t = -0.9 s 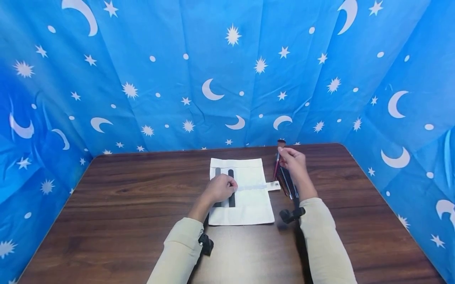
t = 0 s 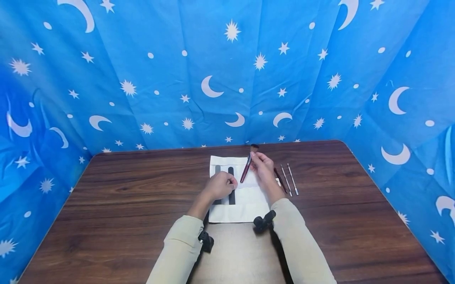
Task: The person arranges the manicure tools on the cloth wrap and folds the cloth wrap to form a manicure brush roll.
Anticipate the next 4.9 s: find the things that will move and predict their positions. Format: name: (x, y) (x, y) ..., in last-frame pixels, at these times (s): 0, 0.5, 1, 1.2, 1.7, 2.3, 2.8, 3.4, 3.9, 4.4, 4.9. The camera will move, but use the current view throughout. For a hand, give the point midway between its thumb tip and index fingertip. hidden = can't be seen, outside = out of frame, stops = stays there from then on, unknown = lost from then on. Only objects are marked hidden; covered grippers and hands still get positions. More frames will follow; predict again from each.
red-handled fluffy brush: (248, 164) (245, 166) (243, 167) (242, 169) (241, 174) (240, 181) (241, 184) stops
right hand: (255, 154) (250, 155) (247, 157) (246, 158) (243, 162) (243, 172) (244, 176) (245, 177) (253, 169) (296, 161) (296, 170)

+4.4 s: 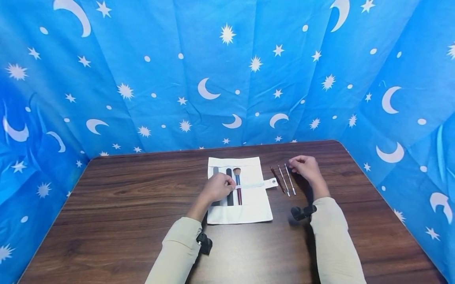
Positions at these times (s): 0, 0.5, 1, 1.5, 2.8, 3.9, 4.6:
silver cuticle pusher: (290, 179) (290, 179) (290, 179) (295, 180) (284, 161) (248, 168) (246, 170)
left hand: (238, 187) (238, 186) (248, 184) stops
right hand: (293, 161) (293, 170) (290, 172) (293, 172) (287, 146) (249, 151) (249, 152)

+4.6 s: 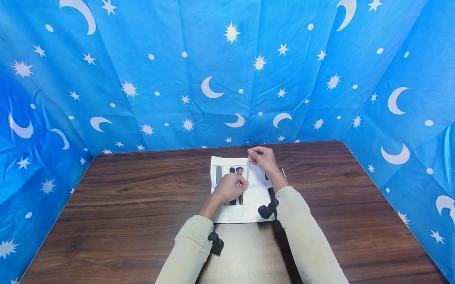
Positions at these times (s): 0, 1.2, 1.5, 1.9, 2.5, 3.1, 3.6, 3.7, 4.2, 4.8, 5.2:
silver cuticle pusher: (248, 170) (250, 186) (251, 188) stops
right hand: (252, 151) (250, 170) (251, 175) (252, 176) (254, 175) (287, 161) (285, 168) (286, 169) (288, 168) stops

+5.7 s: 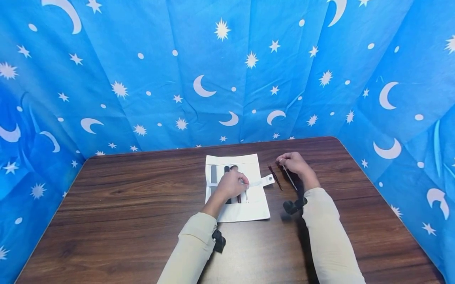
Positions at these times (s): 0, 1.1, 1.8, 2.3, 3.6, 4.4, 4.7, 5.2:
silver cuticle pusher: (289, 175) (261, 154) (253, 168) (251, 169) (253, 186) stops
right hand: (282, 160) (265, 137) (259, 149) (254, 150) (252, 175) (258, 162) (274, 158) (273, 166)

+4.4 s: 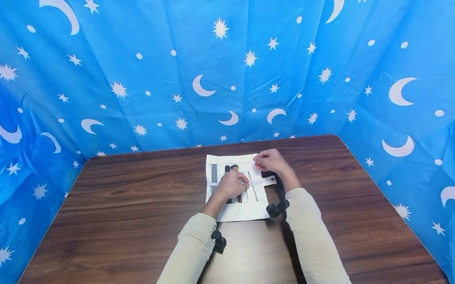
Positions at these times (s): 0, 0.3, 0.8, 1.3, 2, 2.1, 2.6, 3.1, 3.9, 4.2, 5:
thin dark red manicure tool: (276, 176) (276, 176) (276, 176) (278, 177) (279, 177) (279, 176) (280, 171) (266, 163) (258, 165) (258, 168) (260, 185)
right hand: (258, 160) (274, 156) (273, 164) (274, 165) (274, 165) (274, 164) (274, 158) (262, 151) (260, 148) (259, 153) (259, 171)

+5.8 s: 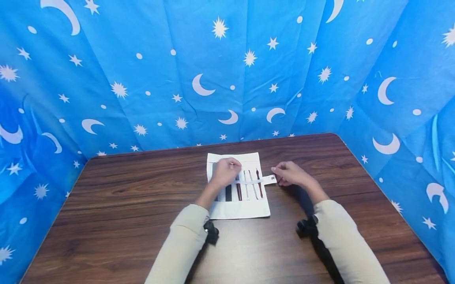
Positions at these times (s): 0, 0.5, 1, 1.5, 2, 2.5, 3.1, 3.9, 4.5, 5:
silver cuticle pusher: (246, 185) (246, 185) (246, 185) (239, 178) (238, 178) (238, 178) (238, 178) (239, 180) hidden hidden
silver cuticle pusher: (253, 185) (253, 185) (253, 183) (238, 172) (237, 172) (238, 173) (238, 173) (238, 173) hidden hidden
thin dark red manicure tool: (259, 183) (259, 183) (258, 179) (236, 166) (234, 167) (236, 168) (236, 168) (236, 168) hidden hidden
gray nail file: (215, 182) (215, 182) (217, 197) (238, 207) (238, 207) (239, 203) hidden hidden hidden hidden
black nail file: (228, 185) (228, 185) (230, 192) (237, 193) (237, 193) (238, 192) hidden hidden hidden hidden
left hand: (243, 166) (214, 154) (205, 173) (205, 214) (208, 207) (212, 206) (211, 193) (212, 198) (206, 183) (209, 177)
right hand: (275, 172) (272, 213) (279, 206) (270, 164) (272, 176) (274, 201) (274, 187) (271, 192) (275, 177) (272, 174)

